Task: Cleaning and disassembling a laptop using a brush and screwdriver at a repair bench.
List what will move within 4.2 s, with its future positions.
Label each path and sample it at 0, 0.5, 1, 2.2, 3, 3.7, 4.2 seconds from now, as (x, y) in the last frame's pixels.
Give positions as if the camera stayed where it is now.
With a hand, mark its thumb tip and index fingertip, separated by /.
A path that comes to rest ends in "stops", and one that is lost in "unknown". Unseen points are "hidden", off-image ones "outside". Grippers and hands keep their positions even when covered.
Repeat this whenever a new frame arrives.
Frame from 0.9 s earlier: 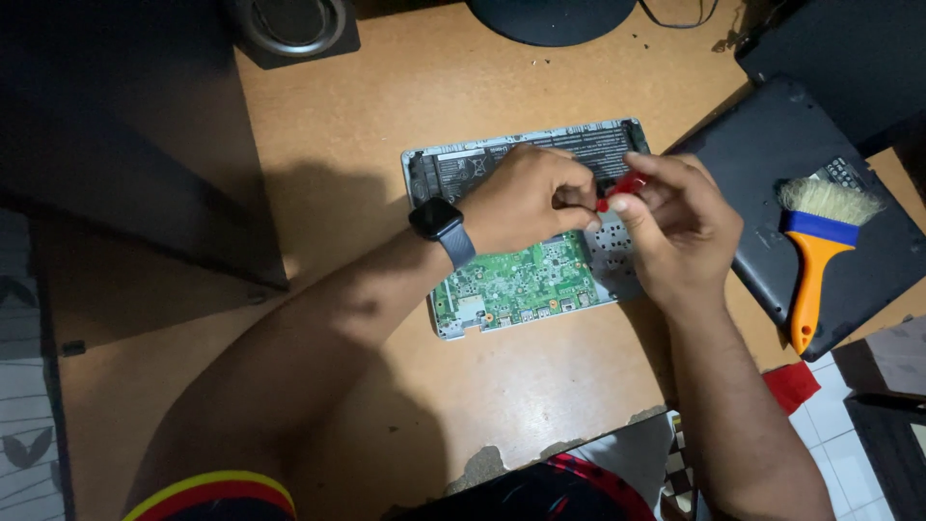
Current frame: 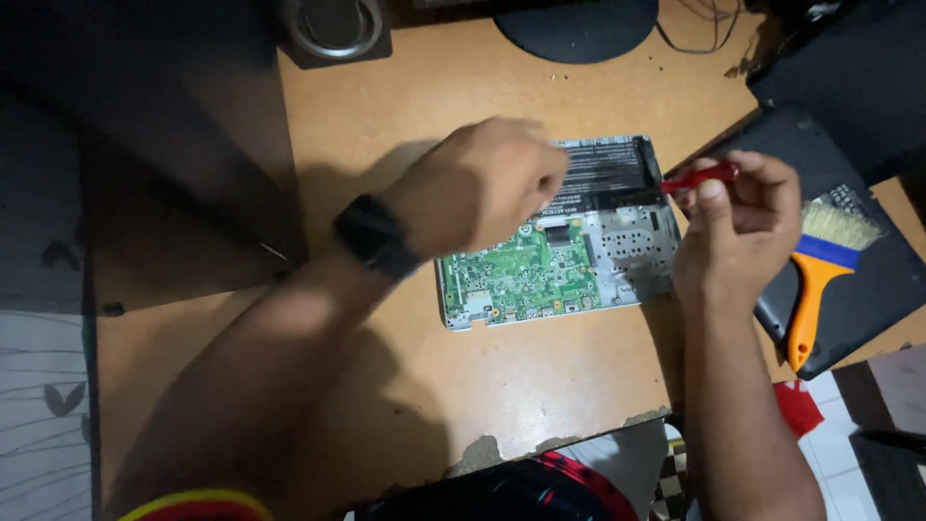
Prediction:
red-handled screwdriver: (683, 182) (621, 207) (615, 206) (551, 188) (492, 202) (478, 207) (470, 206)
left hand: (534, 182)/(521, 212) (377, 238)/(394, 252) (415, 220)/(428, 240) (466, 245)/(473, 246) (472, 217)/(461, 224) (465, 221)/(441, 235) (462, 222)/(458, 222)
right hand: (708, 178)/(732, 162) (645, 202)/(664, 184) (643, 202)/(663, 193) (564, 185)/(559, 176) (490, 207)/(491, 188) (479, 214)/(469, 170) (468, 209)/(452, 172)

